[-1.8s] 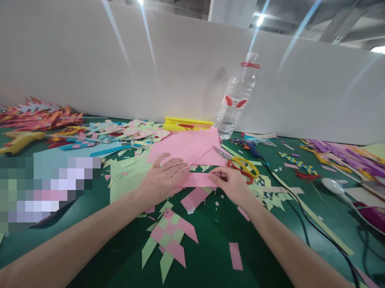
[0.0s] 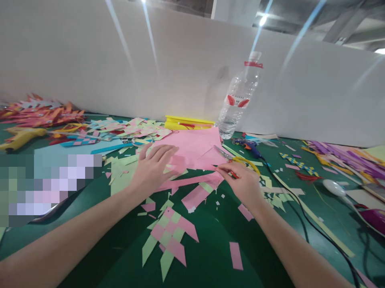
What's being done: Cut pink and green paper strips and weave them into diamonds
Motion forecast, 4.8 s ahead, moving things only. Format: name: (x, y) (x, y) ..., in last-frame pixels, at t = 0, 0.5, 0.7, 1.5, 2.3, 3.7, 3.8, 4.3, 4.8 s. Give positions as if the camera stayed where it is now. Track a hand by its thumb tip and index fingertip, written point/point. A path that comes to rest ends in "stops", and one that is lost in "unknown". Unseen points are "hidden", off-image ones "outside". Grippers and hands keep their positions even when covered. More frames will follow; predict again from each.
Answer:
long pink paper strip: (177, 169) (178, 176) (179, 174) (185, 170) (200, 176) (209, 173) (212, 175) (217, 177) (229, 194)
left hand: (178, 167)/(179, 154) (185, 174)/(181, 178) (179, 173)/(174, 178) (172, 175)/(167, 177) (177, 183)/(175, 183) (182, 184)/(179, 190) (183, 186)/(180, 190) (183, 188)/(181, 192) (186, 192)/(183, 196)
right hand: (220, 170)/(216, 170) (201, 179)/(200, 172) (192, 176)/(195, 167) (210, 162)/(208, 163) (191, 187)/(190, 174) (190, 182)/(190, 176) (188, 182)/(188, 181) (189, 180)/(190, 183) (187, 185)/(183, 187)

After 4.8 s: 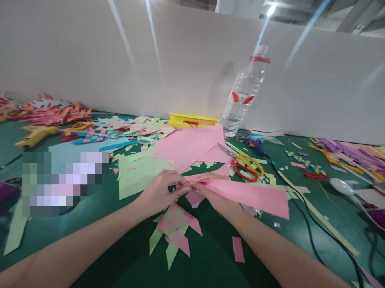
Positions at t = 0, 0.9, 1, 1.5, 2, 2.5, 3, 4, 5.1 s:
long pink paper strip: (232, 190) (203, 170) (203, 170) (199, 169) (192, 167) (193, 168) (192, 167) (190, 165) (173, 157)
left hand: (190, 188)/(187, 192) (183, 177)/(177, 186) (183, 177)/(177, 186) (180, 176)/(173, 184) (176, 171)/(169, 180) (176, 172)/(167, 183) (176, 173)/(166, 183) (170, 170)/(163, 181) (157, 162)/(161, 160)
right hand: (190, 181)/(187, 183) (206, 164)/(202, 166) (206, 164)/(202, 165) (206, 164)/(203, 166) (209, 160)/(207, 164) (212, 159)/(211, 168) (216, 156)/(216, 163) (224, 152)/(224, 157) (238, 164)/(244, 163)

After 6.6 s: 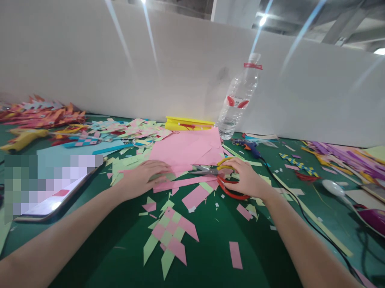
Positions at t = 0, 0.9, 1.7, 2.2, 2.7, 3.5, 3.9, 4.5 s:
long pink paper strip: (171, 169) (168, 167) (168, 168) (161, 172) stops
red and yellow scissors: (220, 173) (219, 176) (219, 177) (217, 178) (216, 179) (210, 180) stops
left hand: (168, 178)/(173, 173) (186, 187)/(195, 172) (187, 188)/(195, 173) (188, 191)/(196, 175) (188, 191)/(193, 172) stops
right hand: (222, 182)/(219, 169) (223, 183)/(218, 170) (225, 184)/(218, 172) (222, 186)/(216, 174) (222, 186)/(215, 175) (215, 189)/(209, 175) stops

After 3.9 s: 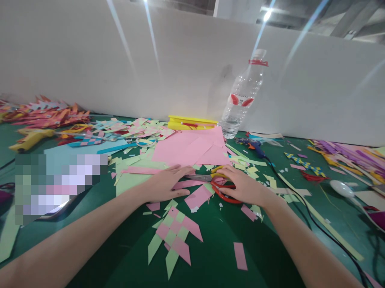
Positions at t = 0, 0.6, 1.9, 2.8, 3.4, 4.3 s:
long pink paper strip: (165, 171) (166, 171) (182, 177) (183, 179) (183, 179) (187, 178)
left hand: (192, 192)/(197, 171) (192, 192)/(197, 172) (180, 177)/(191, 172) (180, 177)/(194, 178) (180, 176)/(194, 177) (183, 174)/(197, 172)

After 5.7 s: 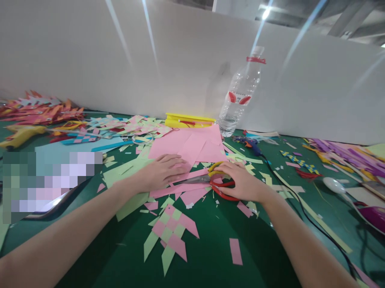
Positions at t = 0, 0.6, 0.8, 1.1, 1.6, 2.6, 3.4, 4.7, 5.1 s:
left hand: (179, 176)/(191, 171) (177, 176)/(190, 176) (177, 176)/(191, 176) (177, 176)/(191, 176) (179, 172)/(192, 166) (178, 174)/(188, 173) (179, 174)/(189, 174) (172, 171)/(182, 169) (174, 174)/(178, 170)

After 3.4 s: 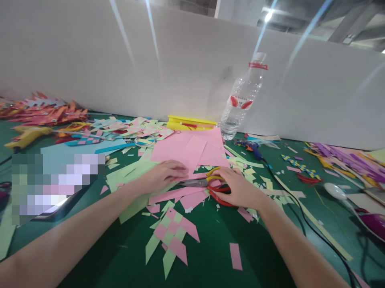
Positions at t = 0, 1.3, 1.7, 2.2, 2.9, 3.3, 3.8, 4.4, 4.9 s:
left hand: (180, 177)/(190, 178) (174, 175)/(184, 173) (175, 177)/(179, 173) (179, 179)/(184, 177) (179, 180)/(188, 180) stops

